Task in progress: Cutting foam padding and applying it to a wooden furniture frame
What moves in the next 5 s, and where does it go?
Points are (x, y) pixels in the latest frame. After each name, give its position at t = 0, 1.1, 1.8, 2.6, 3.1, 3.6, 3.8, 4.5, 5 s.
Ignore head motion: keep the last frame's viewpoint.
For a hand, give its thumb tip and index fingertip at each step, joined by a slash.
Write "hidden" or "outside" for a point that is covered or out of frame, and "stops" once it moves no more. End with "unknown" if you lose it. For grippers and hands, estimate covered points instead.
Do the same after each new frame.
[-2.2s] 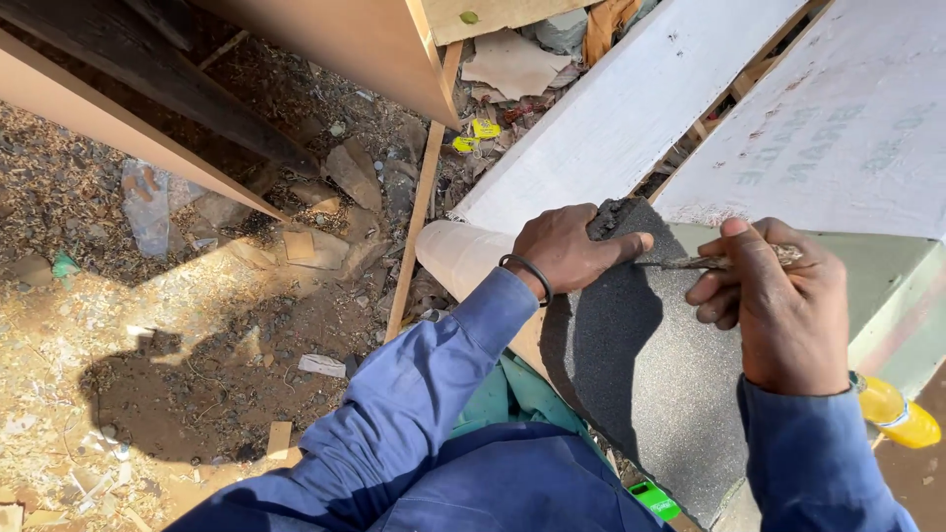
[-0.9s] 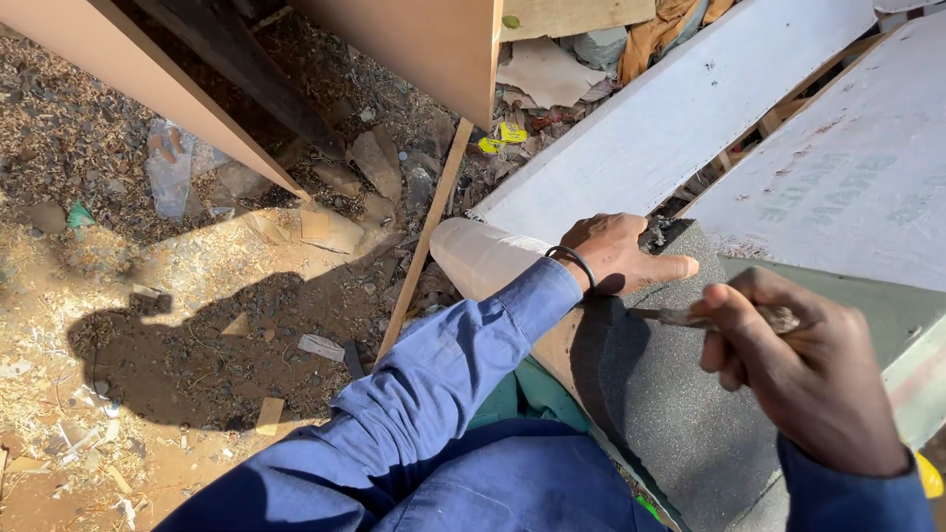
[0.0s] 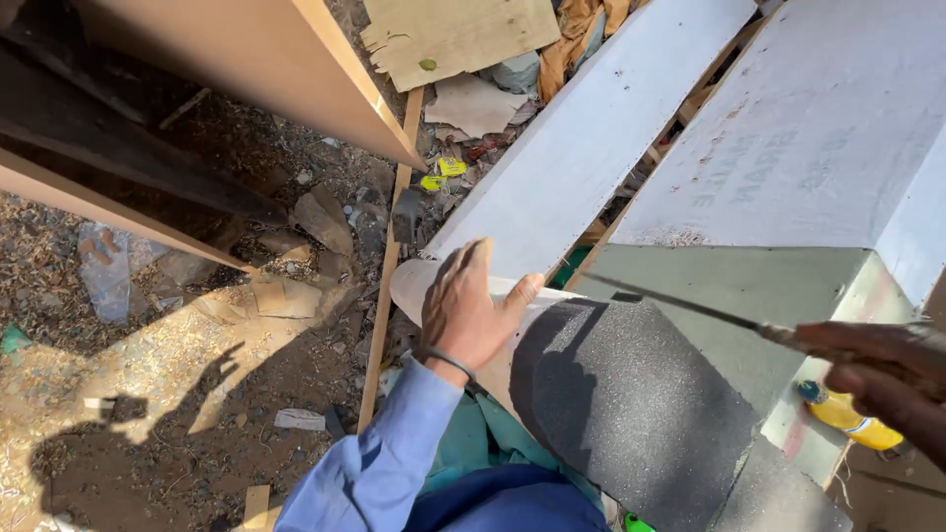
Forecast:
hacksaw-blade knife with wrapped handle: (732, 321) (690, 319) (713, 331) (705, 356) (730, 378) (703, 362) (724, 382) (783, 427) (787, 430)
small dark foam offcut: (405, 216) (361, 262) stops
thin dark foam strip: hidden (659, 326) (659, 326) (659, 326) (659, 326) (677, 342) (684, 349) (706, 369) (715, 374)
left hand: (535, 278)/(488, 240) (604, 311)/(590, 281) (697, 461)/(701, 379) (694, 427)/(678, 412) (703, 424)/(672, 414) (731, 325)/(712, 287) (728, 366)/(694, 325) (726, 383)/(687, 337) (726, 380)/(685, 334)
right hand: (837, 369)/(806, 333) (755, 323)/(720, 333) (766, 351)/(733, 334) (757, 379)/(725, 366) (791, 397)/(754, 385) (722, 382)/(698, 364) (744, 395)/(732, 382) (861, 451)/(824, 433) (868, 478)/(833, 445)

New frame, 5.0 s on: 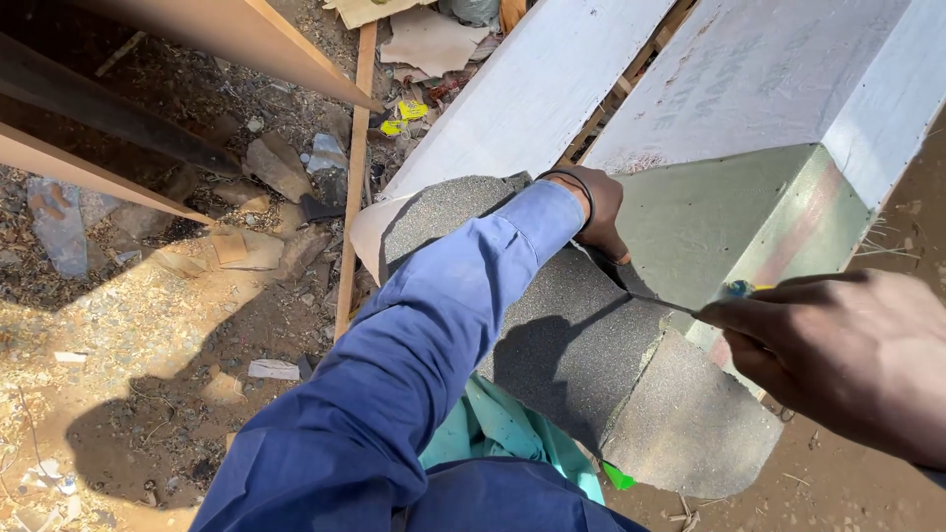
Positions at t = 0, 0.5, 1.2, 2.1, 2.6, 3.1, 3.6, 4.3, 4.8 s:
hacksaw-blade knife with wrapped handle: (673, 306) (675, 316) hidden (669, 232) (617, 245) (663, 263) (677, 281) (724, 381) (711, 360)
thin dark foam strip: (621, 266) (621, 265) (608, 232) hidden hidden hidden hidden hidden hidden
left hand: (625, 267)/(592, 227) (632, 260)/(599, 214) (623, 244)/(595, 199) (649, 325)/(643, 309) (654, 322)/(645, 315) (635, 362)/(655, 325) (632, 396)/(654, 348) (661, 453)/(704, 383) (524, 287)/(449, 226)
right hand: (745, 344)/(717, 317) (741, 342)/(715, 323) (689, 321)/(692, 325) (663, 328)/(665, 305) (642, 328)/(643, 319) (655, 353)/(663, 340) (674, 372)/(685, 364) (725, 415)/(740, 398) unknown

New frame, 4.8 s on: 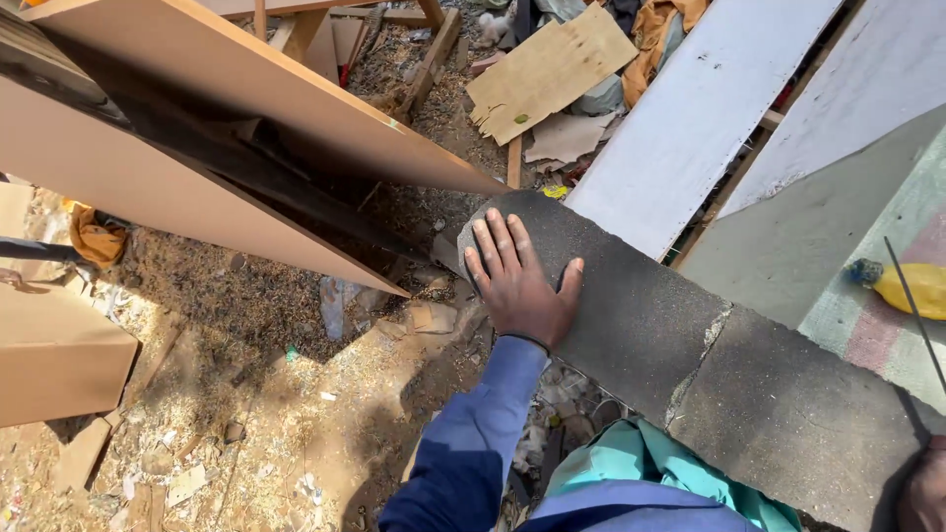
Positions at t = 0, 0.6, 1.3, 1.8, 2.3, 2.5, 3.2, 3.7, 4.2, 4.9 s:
hacksaw-blade knife with wrapped handle: (913, 382) (887, 355) (869, 332) outside outside outside outside outside outside outside
left hand: (578, 262)/(509, 218) (493, 220)/(472, 196) (483, 217)/(476, 203) (656, 311)/(606, 258) outside/(927, 394) outside/(918, 386) outside outside outside outside

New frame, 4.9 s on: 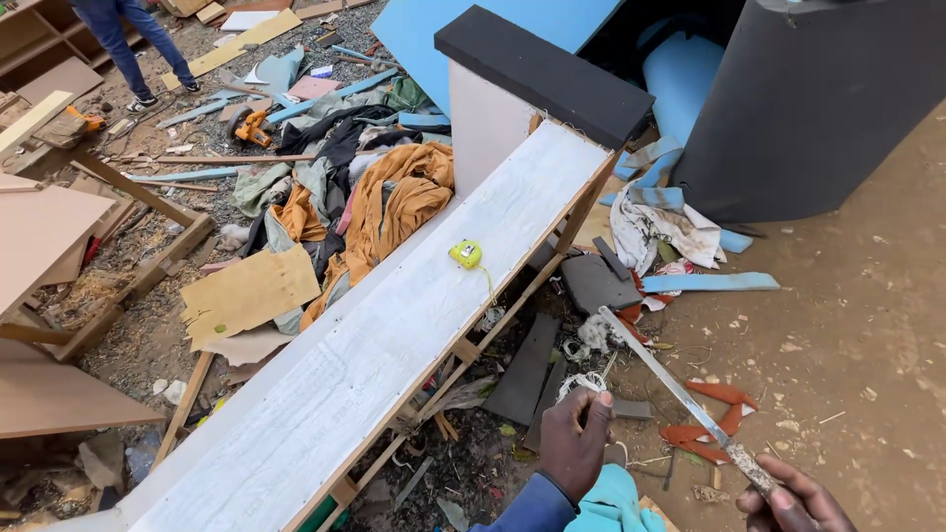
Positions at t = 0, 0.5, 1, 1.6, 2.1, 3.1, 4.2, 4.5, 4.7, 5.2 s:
hacksaw-blade knife with wrapped handle: (692, 406) (775, 259) (769, 131) (749, 55) (688, 28) outside outside outside outside outside
left hand: (609, 395)/(612, 416) (724, 218)/(726, 241) (706, 157)/(709, 175) (693, 114)/(693, 127) (609, 81)/(602, 89) (595, 52)/(570, 55) unknown
right hand: (777, 497)/(763, 461) (859, 279)/(836, 268) (830, 126)/(806, 134) (793, 22)/(775, 41) outside/(704, 8) outside outside unknown

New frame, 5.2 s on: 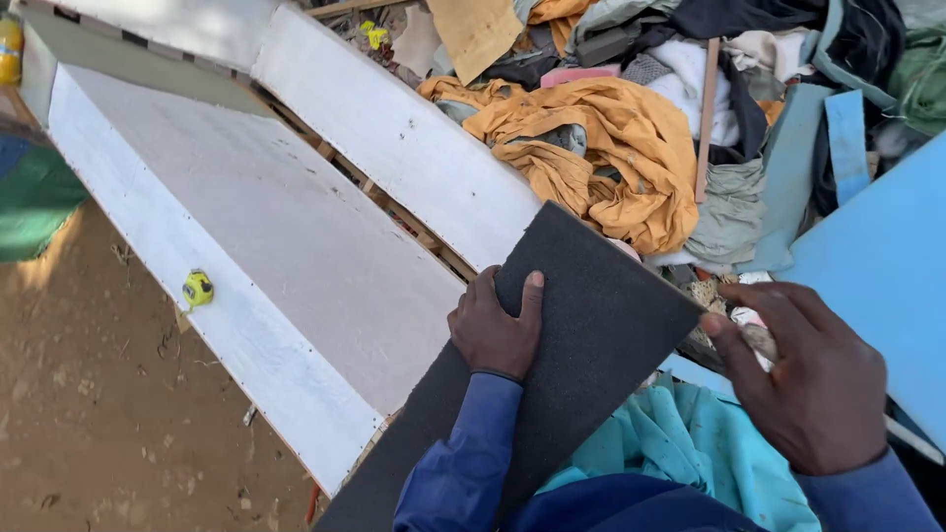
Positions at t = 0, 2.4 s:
left hand: (538, 276)/(499, 268) (342, 531)/outside

